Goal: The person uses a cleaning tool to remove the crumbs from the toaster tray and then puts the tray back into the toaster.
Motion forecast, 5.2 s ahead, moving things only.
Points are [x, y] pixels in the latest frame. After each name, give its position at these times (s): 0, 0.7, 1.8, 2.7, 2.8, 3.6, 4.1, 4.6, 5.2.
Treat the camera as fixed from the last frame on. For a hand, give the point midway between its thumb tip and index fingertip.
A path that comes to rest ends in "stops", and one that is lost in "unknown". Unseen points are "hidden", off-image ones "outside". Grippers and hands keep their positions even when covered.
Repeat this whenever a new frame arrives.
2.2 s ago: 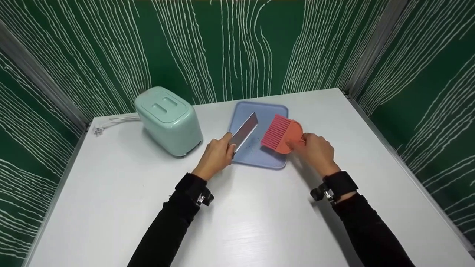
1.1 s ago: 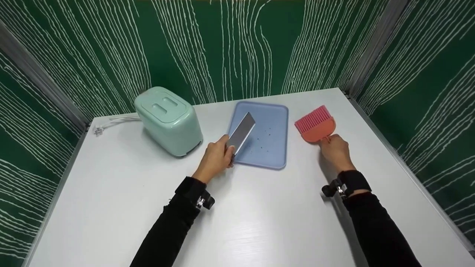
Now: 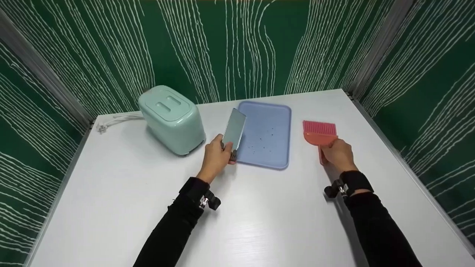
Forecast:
metal toaster crumb tray: [234, 132] [233, 130] [245, 130] [246, 131] [246, 131] [241, 137] [229, 150] [216, 163] [209, 163]
left hand: [241, 142] [243, 140] [255, 139] [252, 137] [250, 134] [215, 113] [195, 110] unknown
right hand: [333, 148] [307, 136] [259, 145] [262, 144] [262, 144] [260, 150] [248, 161] [235, 172] [226, 172]

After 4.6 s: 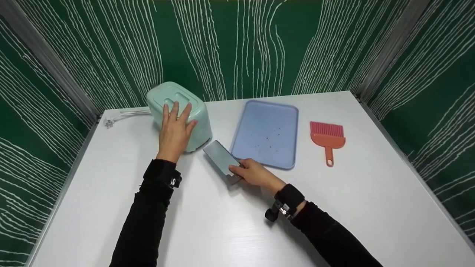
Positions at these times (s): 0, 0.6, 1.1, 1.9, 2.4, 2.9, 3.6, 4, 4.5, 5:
metal toaster crumb tray: [223, 161] [215, 160] [212, 158] [210, 155] [210, 154] [209, 152] [207, 150] [206, 149] stops
right hand: [242, 171] [232, 170] [229, 166] [227, 159] [228, 159] [227, 156] [223, 149] [219, 150] [216, 149] [214, 147]

